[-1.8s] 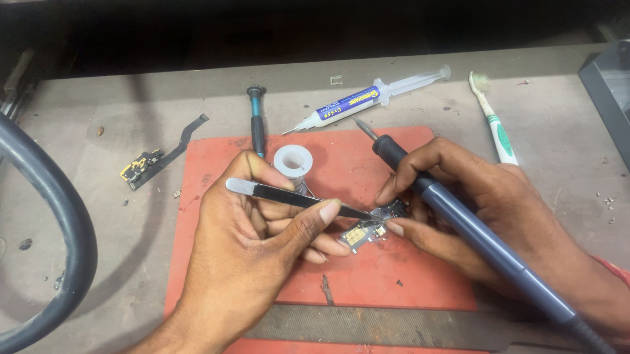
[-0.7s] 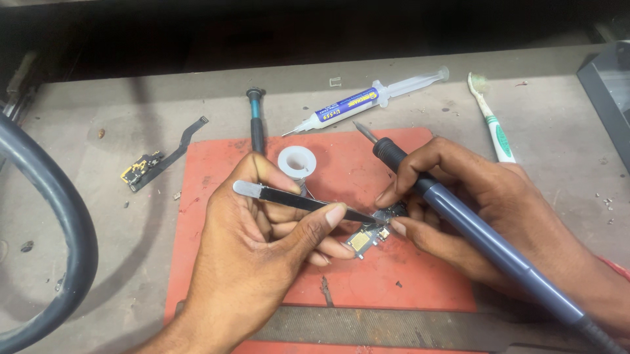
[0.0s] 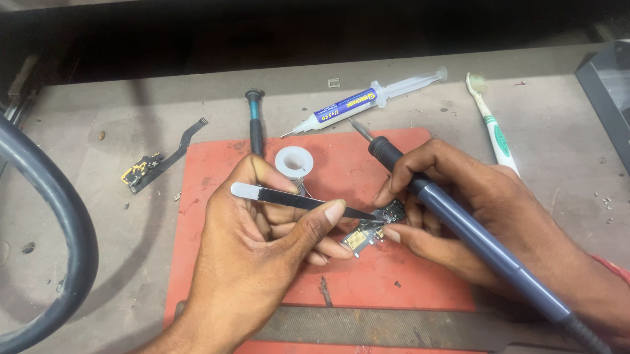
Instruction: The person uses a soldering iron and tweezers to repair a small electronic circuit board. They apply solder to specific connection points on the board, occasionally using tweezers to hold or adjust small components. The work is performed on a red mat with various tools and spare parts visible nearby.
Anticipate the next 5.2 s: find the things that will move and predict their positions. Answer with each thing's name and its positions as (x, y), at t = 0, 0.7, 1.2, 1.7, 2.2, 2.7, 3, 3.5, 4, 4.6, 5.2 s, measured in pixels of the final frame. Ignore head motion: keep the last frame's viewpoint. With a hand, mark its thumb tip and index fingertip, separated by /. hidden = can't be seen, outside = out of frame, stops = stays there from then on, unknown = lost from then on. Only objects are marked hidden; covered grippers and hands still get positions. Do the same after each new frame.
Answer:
blue and black soldering iron: (457, 217) (457, 217) (461, 217) (507, 206) (573, 170) (576, 200) (575, 209) (538, 227) (526, 229) (524, 230) (525, 235)
right hand: (391, 239)/(393, 194) (396, 233)/(395, 191) (397, 234)/(395, 191) (436, 196)/(431, 177) (570, 129)/(515, 163) (522, 186)/(545, 242) (535, 183)/(526, 218) (520, 209)/(506, 221) (504, 217)/(494, 222) (498, 216)/(492, 224) (492, 221)/(491, 229)

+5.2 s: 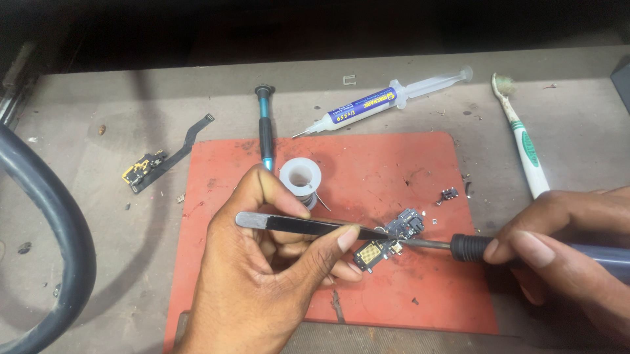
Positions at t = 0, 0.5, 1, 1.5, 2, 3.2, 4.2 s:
blue and black soldering iron: (558, 255) (558, 269) (562, 278) (566, 273) (587, 256) (571, 265) (573, 267)
right hand: (521, 238)/(518, 246) (524, 261)/(506, 264) (513, 268)/(498, 275) (524, 262)/(502, 267) (527, 258)/(521, 240) (516, 262)/(524, 240) (517, 262)/(523, 240)

